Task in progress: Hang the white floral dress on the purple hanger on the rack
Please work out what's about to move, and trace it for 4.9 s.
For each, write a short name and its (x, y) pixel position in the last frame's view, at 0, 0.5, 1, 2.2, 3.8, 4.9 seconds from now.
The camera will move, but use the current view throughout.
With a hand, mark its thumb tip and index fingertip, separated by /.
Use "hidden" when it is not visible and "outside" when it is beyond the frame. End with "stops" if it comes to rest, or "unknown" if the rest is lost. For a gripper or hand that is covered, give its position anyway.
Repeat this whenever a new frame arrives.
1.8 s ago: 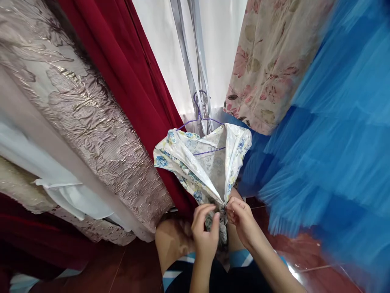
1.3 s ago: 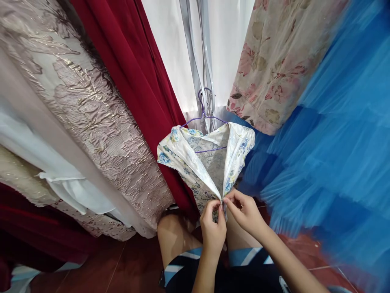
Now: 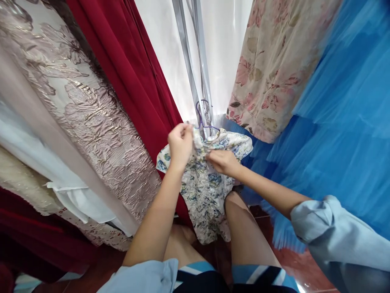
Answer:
white floral dress: (205, 181) (213, 179) (217, 210) (211, 210) (205, 179) (212, 182)
left hand: (190, 128)/(192, 133) (183, 167)/(183, 171) (221, 175)/(222, 178) (188, 210)/(181, 211) (152, 152)/(156, 150) (179, 144)/(181, 143)
right hand: (211, 161)/(208, 165) (211, 190)/(210, 193) unknown

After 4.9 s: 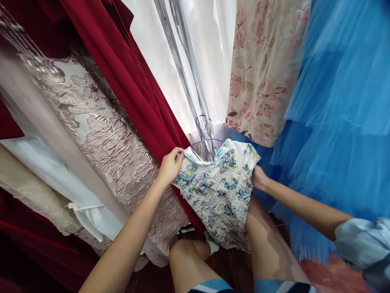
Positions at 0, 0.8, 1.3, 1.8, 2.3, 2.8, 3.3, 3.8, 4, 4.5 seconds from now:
white floral dress: (218, 189) hidden hidden (220, 193) (215, 192) (223, 184) (220, 184) (221, 186) (221, 185) (220, 177)

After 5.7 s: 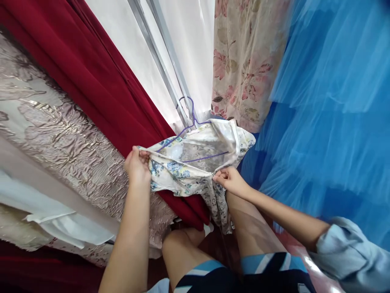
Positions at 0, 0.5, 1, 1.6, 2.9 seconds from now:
white floral dress: (201, 167) (223, 164) (224, 175) (236, 209) (207, 180)
left hand: (137, 146)/(141, 152) (202, 167)/(204, 172) (219, 172)/(222, 178) (212, 187)/(226, 192) (168, 161)/(166, 163)
right hand: (212, 180)/(215, 183) (218, 191)/(210, 176) (220, 169)/(212, 187) (230, 203)/(219, 202) (232, 146)/(230, 147)

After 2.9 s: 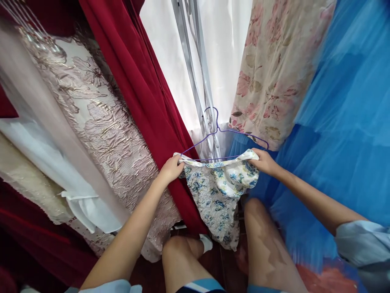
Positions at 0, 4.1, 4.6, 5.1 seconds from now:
white floral dress: (219, 189) (206, 198) (207, 195) (210, 191)
right hand: (248, 160)/(246, 160) (220, 220)/(225, 225) (225, 224)/(224, 231) (217, 156)/(218, 160)

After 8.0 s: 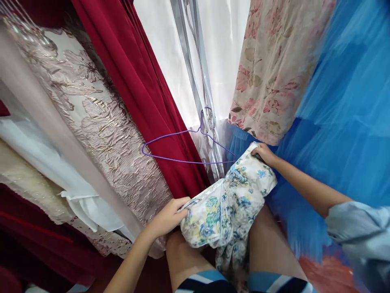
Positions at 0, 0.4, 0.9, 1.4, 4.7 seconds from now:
white floral dress: (229, 208) (199, 204) (209, 181) (224, 182) (218, 193)
left hand: (190, 210)/(190, 215) (150, 186)/(154, 189) (157, 145)/(157, 136) (181, 155)/(183, 151) (205, 216)/(207, 207)
right hand: (250, 153)/(252, 151) (223, 147)/(222, 147) (233, 144)/(232, 145) (236, 139)/(242, 143) (236, 210)/(233, 204)

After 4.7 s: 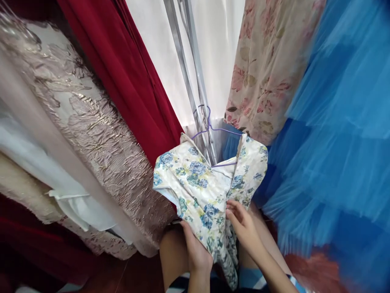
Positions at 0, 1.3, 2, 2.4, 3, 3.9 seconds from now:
white floral dress: (210, 194) (220, 179) (219, 180) (217, 176) (223, 170) (234, 178)
purple wire hanger: (211, 138) (211, 138) (211, 138) (211, 138) (211, 138) (205, 146)
left hand: (196, 216)/(199, 207) (238, 222)/(240, 222) (219, 202)/(219, 194) (207, 146)/(210, 148) unknown
right hand: (228, 211)/(225, 204) (216, 165)/(219, 168) (214, 159)/(215, 161) (215, 159)/(219, 164) (220, 192)/(220, 195) (231, 160)/(228, 164)

